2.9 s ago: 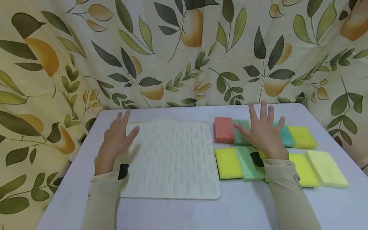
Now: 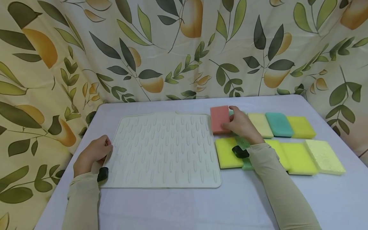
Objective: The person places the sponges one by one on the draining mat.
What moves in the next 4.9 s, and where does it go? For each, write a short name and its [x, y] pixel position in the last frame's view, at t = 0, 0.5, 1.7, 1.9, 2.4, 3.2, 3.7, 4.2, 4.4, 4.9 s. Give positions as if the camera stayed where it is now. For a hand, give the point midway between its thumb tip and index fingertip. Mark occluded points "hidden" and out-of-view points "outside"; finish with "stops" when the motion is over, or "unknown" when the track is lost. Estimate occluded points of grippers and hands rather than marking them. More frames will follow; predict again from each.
pink sponge: [220, 119] [219, 115] [175, 126] [165, 126] [147, 127] [131, 122] [129, 121] stops
right hand: [231, 116] [231, 115] [188, 125] [178, 126] [160, 125] [144, 121] stops

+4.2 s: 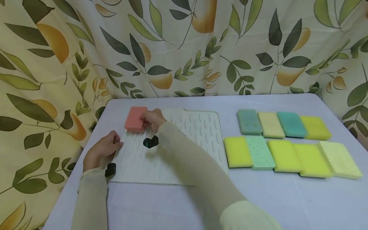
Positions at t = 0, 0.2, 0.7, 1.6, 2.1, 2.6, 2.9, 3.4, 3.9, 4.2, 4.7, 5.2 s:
right hand: [150, 117] [150, 117] [152, 118] [170, 115] [192, 110] [220, 102] [239, 97] [261, 97] [265, 105] [263, 107] [258, 108] [256, 111]

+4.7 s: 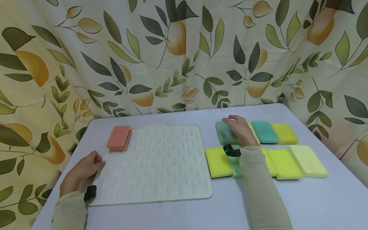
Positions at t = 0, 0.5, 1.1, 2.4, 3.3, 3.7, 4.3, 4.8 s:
gray-green sponge: [227, 132] [219, 133] [219, 133] [210, 124] [191, 123] [183, 124] [171, 133] [161, 135]
right hand: [233, 117] [231, 120] [227, 129] [222, 118] [205, 117] [198, 119] [185, 125] [174, 128]

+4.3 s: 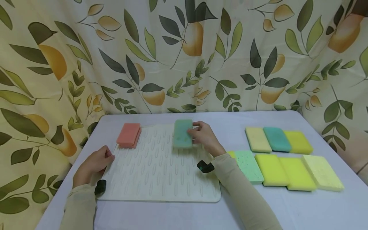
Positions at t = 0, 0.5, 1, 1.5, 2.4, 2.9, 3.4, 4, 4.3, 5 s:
gray-green sponge: [183, 134] [172, 135] [157, 136] [150, 137] [148, 137] [149, 137] stops
right hand: [196, 127] [185, 129] [170, 128] [164, 130] [162, 133] [164, 131] [166, 132] [170, 138] [174, 141] [199, 126]

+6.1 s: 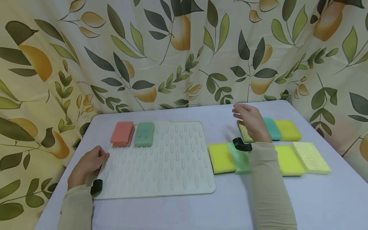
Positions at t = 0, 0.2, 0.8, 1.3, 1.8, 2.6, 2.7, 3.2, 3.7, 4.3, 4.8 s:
pale beige-yellow sponge: [244, 133] [244, 133] [244, 133] [244, 133] [247, 129] [240, 129] [240, 129] [237, 129] [234, 127] [226, 123] [219, 121]
right hand: [240, 105] [250, 106] [260, 109] [257, 110] [257, 111] [249, 122] [249, 124] [248, 125] [246, 121] [238, 118] [231, 115]

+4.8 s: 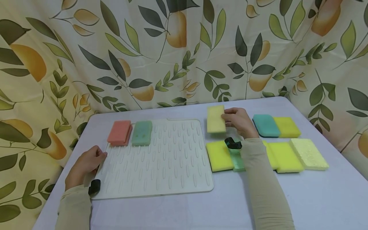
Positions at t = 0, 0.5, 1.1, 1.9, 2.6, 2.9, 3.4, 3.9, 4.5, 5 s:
pale beige-yellow sponge: [216, 119] [207, 119] [192, 120] [176, 121] [164, 128] [162, 131] stops
right hand: [229, 113] [221, 113] [206, 114] [190, 115] [178, 123] [176, 125] [176, 127] [175, 128] [175, 127] [175, 124]

